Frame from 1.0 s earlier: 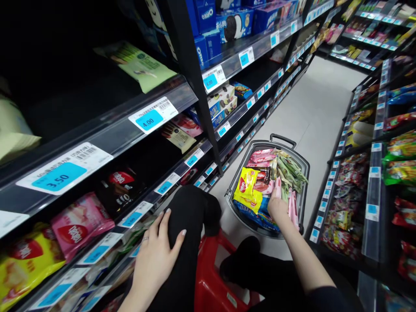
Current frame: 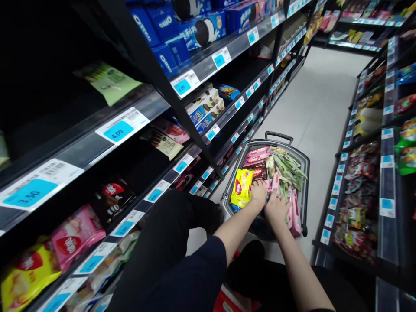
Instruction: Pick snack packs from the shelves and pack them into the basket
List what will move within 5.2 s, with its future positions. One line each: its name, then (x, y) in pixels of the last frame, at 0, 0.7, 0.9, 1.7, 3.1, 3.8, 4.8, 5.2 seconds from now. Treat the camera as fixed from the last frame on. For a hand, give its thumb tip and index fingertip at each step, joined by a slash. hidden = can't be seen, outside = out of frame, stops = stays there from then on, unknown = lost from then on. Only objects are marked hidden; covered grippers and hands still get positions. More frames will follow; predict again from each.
pale pink strawberry snack pack: (276, 185) (278, 190) (280, 189) (279, 191) (274, 195) stops
yellow wafer packs: (242, 188) (242, 188) (242, 188) (242, 188) (253, 194) (251, 199) (241, 182) (214, 196)
dark brown wafer packs: (258, 172) (258, 172) (258, 172) (258, 172) (258, 172) (258, 172) (250, 173) (248, 176)
left hand: (264, 188)/(263, 182) (277, 180)/(268, 175) (275, 184)/(269, 178) (277, 195)/(274, 182) (249, 208)/(255, 183) (259, 197)/(257, 191) (243, 197)/(244, 178) (214, 196)/(207, 173)
right hand: (271, 200)/(276, 189) (277, 206)/(278, 195) (279, 205)/(277, 202) (277, 208)/(278, 205) (279, 203)/(282, 197) (260, 205)/(260, 193) (256, 180)/(253, 172) (249, 177)/(244, 170)

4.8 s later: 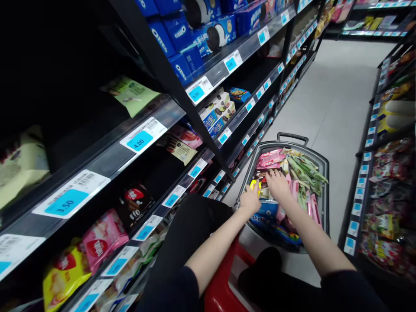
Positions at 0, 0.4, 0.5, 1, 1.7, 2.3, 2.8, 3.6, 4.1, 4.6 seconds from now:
yellow wafer packs: (255, 186) (229, 201) (223, 196) (247, 178) (255, 190) (253, 189) (250, 192) stops
dark brown wafer packs: (265, 177) (260, 179) (258, 179) (273, 171) (261, 190) (257, 193) (256, 199) hidden hidden hidden
bunch of pink wafer packs: (271, 161) (271, 161) (271, 161) (271, 161) (271, 161) (271, 161) (269, 164) (266, 185) (254, 207) (248, 195)
left hand: (258, 202)/(258, 182) (230, 201)/(222, 178) (223, 197)/(214, 175) (249, 192)/(245, 168) (256, 197)/(254, 186) (251, 196)/(251, 184) (245, 211)/(247, 198) (266, 202)/(256, 175) unknown
right hand: (271, 184)/(267, 176) (263, 181)/(257, 174) (262, 182)/(257, 175) (273, 172)/(287, 156) (260, 193)/(275, 186) (261, 194)/(271, 190) (271, 172)/(268, 158) (261, 195)/(275, 181) (252, 222)/(265, 199) (279, 202)/(279, 195)

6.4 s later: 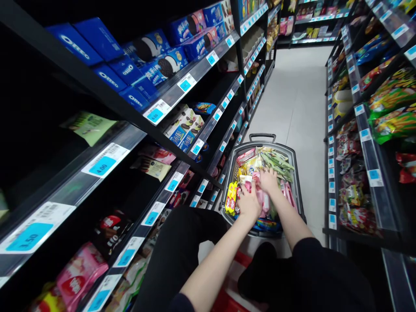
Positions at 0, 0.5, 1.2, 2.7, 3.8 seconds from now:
bunch of pink wafer packs: (254, 186) (251, 186) (252, 192) (256, 206) (256, 206)
single pink wafer pack: (246, 156) (246, 156) (246, 156) (246, 156) (246, 175)
left hand: (257, 198)/(252, 181) (256, 198)/(247, 182) (255, 200)/(244, 184) (214, 213)/(216, 205) (216, 217)/(218, 209)
right hand: (257, 181)/(261, 171) (255, 180)/(258, 174) (260, 179)/(262, 175) (261, 167)/(261, 167) (243, 178)/(246, 176)

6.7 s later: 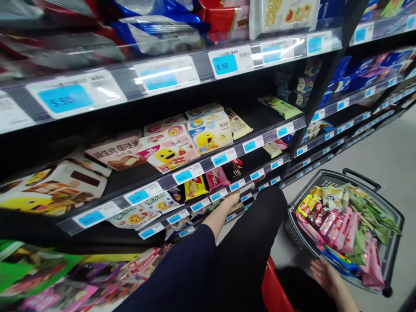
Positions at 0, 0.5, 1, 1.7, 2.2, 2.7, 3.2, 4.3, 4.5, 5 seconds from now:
slim white snack pack: hidden hidden (250, 189) (344, 234) (330, 234) (313, 222) (335, 236) (332, 239) stops
right hand: (317, 260)/(315, 259) (311, 249)/(310, 251) (305, 246)/(306, 251) (368, 249)/(368, 236) (349, 242)/(350, 231) (315, 238)/(324, 223) (354, 251)/(352, 236) (346, 247)/(341, 236) (342, 243)/(338, 232) (338, 242)/(338, 235)

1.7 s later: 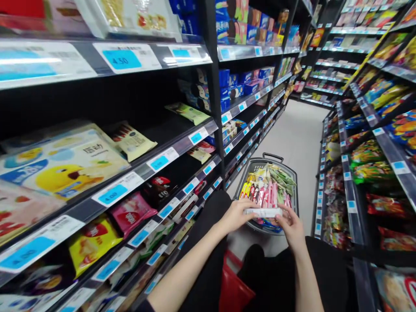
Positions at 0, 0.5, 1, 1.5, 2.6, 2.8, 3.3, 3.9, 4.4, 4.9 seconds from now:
slim white snack pack: (263, 212) (257, 217) (246, 213) (261, 216) (259, 220) (257, 221) (260, 219) stops
left hand: (258, 214)/(262, 208) (256, 219)/(259, 211) (252, 210)/(248, 205) (249, 219)/(250, 209) (255, 225)/(259, 217) (256, 227)/(261, 215) (256, 227)/(260, 217) (255, 226)/(260, 212) (256, 222)/(260, 209) (259, 223)/(264, 213)
right hand: (277, 215)/(277, 204) (268, 216)/(269, 206) (250, 226)/(255, 209) (272, 221)/(272, 208) (267, 222)/(264, 214) (263, 221)/(262, 212) (263, 220)/(264, 213) (265, 219)/(265, 213) (264, 217)/(265, 212) (261, 217)/(262, 214)

